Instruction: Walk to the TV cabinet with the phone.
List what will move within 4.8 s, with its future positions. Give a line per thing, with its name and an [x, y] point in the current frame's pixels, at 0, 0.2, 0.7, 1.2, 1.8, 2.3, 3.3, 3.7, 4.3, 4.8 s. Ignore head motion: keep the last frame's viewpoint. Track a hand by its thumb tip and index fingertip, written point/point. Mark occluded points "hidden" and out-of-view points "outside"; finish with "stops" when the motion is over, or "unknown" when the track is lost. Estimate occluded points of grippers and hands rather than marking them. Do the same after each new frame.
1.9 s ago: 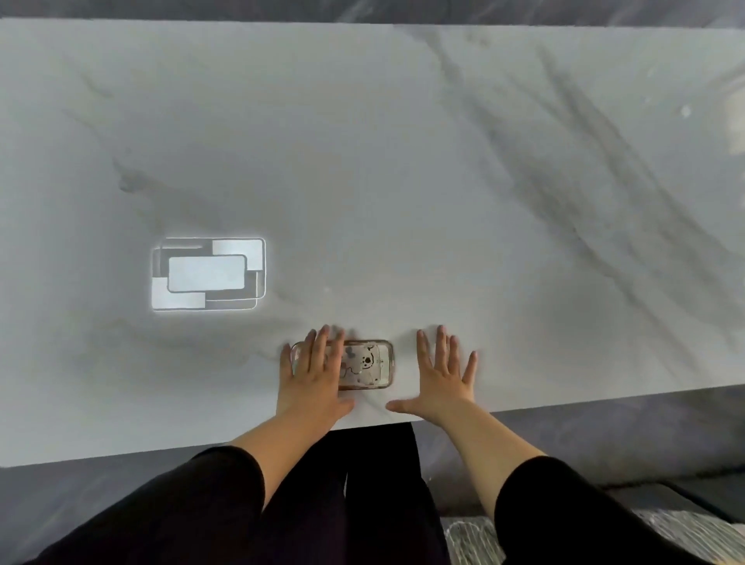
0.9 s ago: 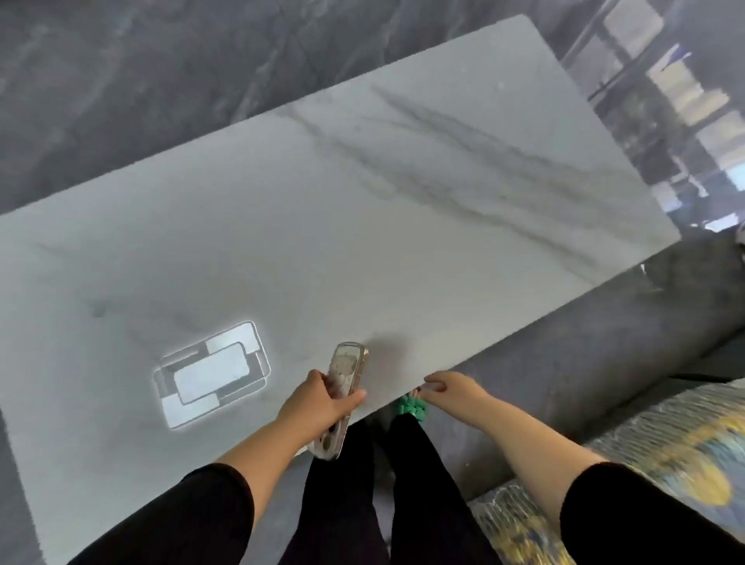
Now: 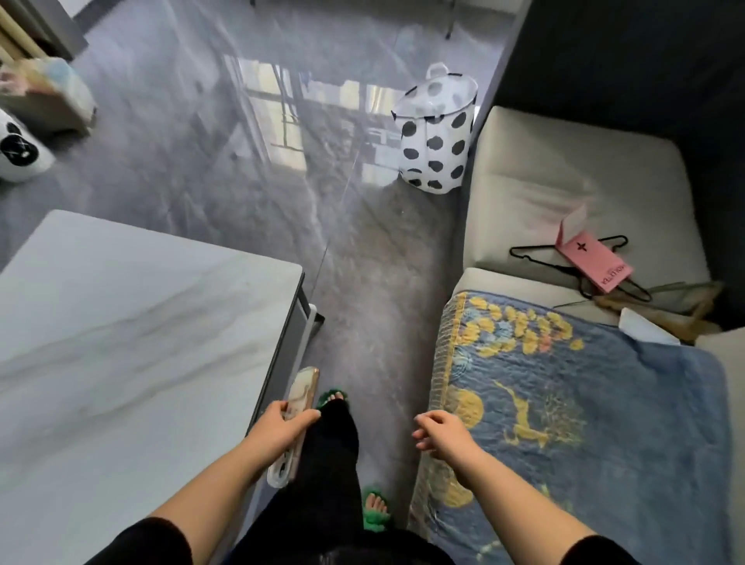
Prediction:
phone in clear cartoon case: [294, 422] [288, 354] [307, 230] [255, 191] [132, 169] [25, 166] outside outside outside outside
left hand: [318, 410]/[294, 407] [309, 329]/[287, 336] [319, 178]/[304, 202] [246, 125]/[242, 158] [93, 105]/[103, 131] outside outside outside outside outside
right hand: [421, 421]/[416, 428] [408, 323]/[403, 330] [429, 208]/[427, 212] [294, 109]/[296, 116] [171, 69]/[174, 72] [4, 66]/[9, 68] outside outside outside outside

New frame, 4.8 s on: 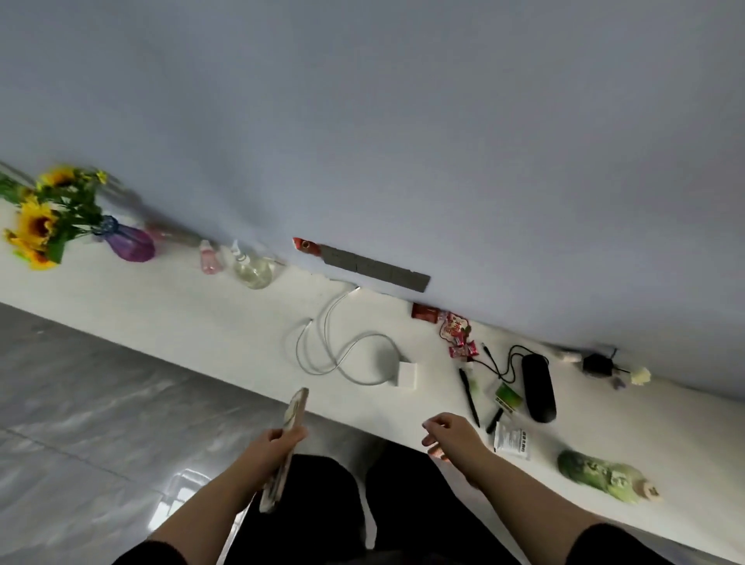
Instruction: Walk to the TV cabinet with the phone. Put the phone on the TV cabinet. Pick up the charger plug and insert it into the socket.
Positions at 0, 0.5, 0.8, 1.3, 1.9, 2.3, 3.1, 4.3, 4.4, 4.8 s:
phone in clear cartoon case: [285, 450] [255, 366] [265, 351] [281, 344] [277, 337] stops
white charger plug: [406, 375] [406, 375] [406, 375] [406, 375] [406, 375] [412, 380] [376, 357] [326, 270] stops
left hand: [309, 430]/[302, 442] [267, 350]/[250, 353] [272, 347]/[252, 341] [293, 346]/[267, 325] [318, 360]/[314, 344] [411, 381]/[396, 378] [378, 366]/[375, 361] [332, 268]/[336, 280] stops
right hand: [429, 426]/[424, 432] [347, 383]/[343, 387] [337, 378]/[351, 372] [311, 388]/[358, 355] [355, 387]/[366, 377] [376, 403]/[433, 395] [362, 397]/[414, 376] [312, 345]/[360, 325] stops

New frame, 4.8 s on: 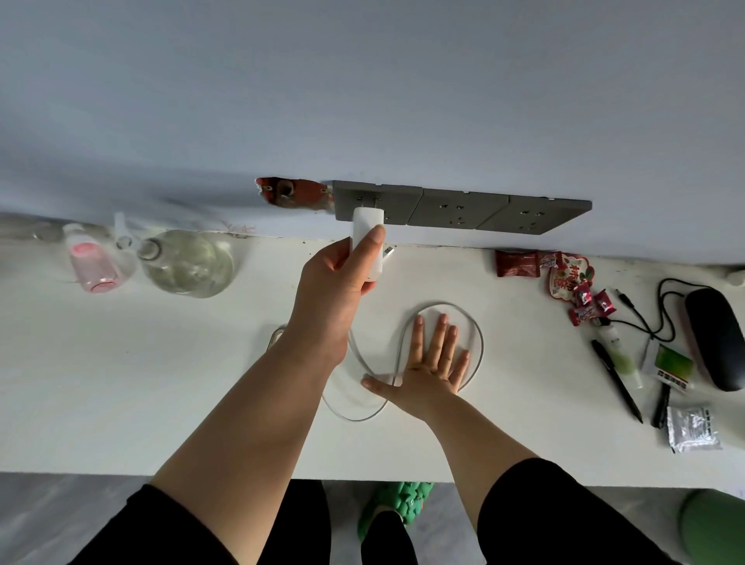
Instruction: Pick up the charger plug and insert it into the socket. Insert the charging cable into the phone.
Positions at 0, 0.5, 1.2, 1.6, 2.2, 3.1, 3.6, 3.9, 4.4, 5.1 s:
white charging cable: [396, 370] [396, 370] [396, 370] [396, 370] [394, 370] [399, 381] [400, 384] [401, 383] [401, 381] [399, 387]
left hand: [379, 230]/[389, 252] [372, 233]/[381, 244] [371, 217]/[378, 230] [334, 214]/[369, 236] [370, 270]/[366, 269] [359, 281]/[371, 286] [361, 273]/[371, 282] [362, 271]/[373, 278] [319, 283]/[336, 288] [318, 354]/[322, 369]
right hand: [356, 381]/[422, 315] [356, 381]/[421, 314] [357, 379]/[422, 314] [360, 382]/[426, 318] [359, 381]/[423, 315] [405, 377]/[433, 332] [405, 382]/[434, 332] [402, 383]/[434, 332] [402, 383]/[435, 332] [412, 372]/[429, 338]

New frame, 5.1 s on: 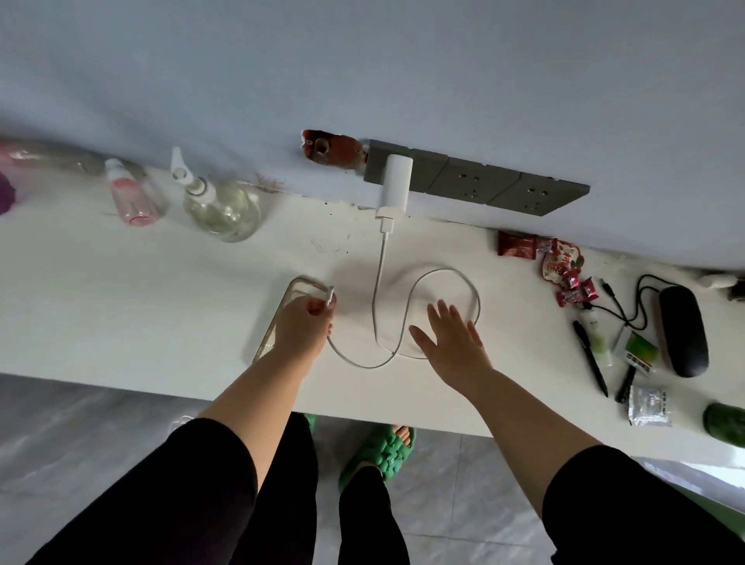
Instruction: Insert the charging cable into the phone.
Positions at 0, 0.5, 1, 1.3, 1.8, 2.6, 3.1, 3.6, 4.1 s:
phone in clear cartoon case: [281, 317] [281, 317] [282, 339] [264, 326] [310, 303] outside outside outside outside
white charging cable: [399, 341] [367, 320] [362, 322] [334, 360] [307, 405] outside [484, 546] [475, 519] [476, 492]
left hand: [331, 302]/[334, 315] [243, 351]/[248, 365] [221, 382]/[226, 393] [208, 377]/[217, 387] [224, 382]/[256, 377] unknown
right hand: [414, 328]/[431, 302] [302, 357]/[301, 359] [297, 336]/[268, 316] [279, 363]/[269, 301] [321, 287]/[282, 286] outside/[722, 304] outside/[718, 261] outside/[686, 286] outside/[741, 292]

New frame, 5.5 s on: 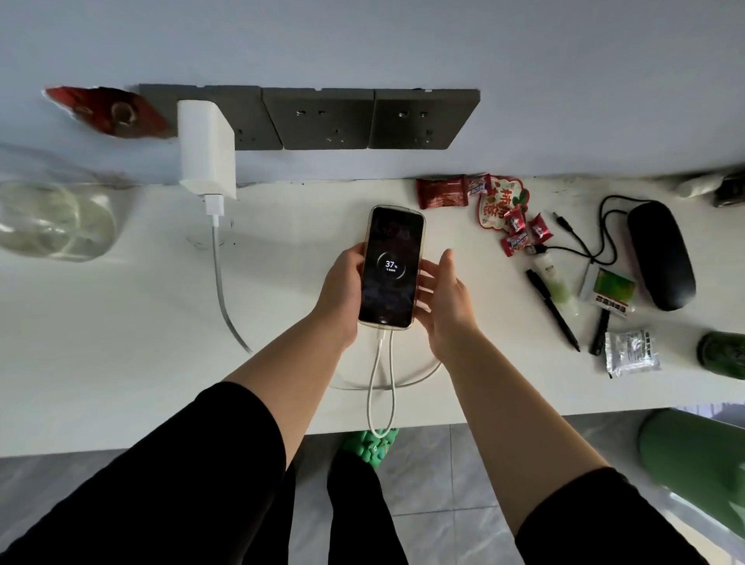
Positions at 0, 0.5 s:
left hand: [369, 255]/[394, 253] [353, 259]/[374, 260]

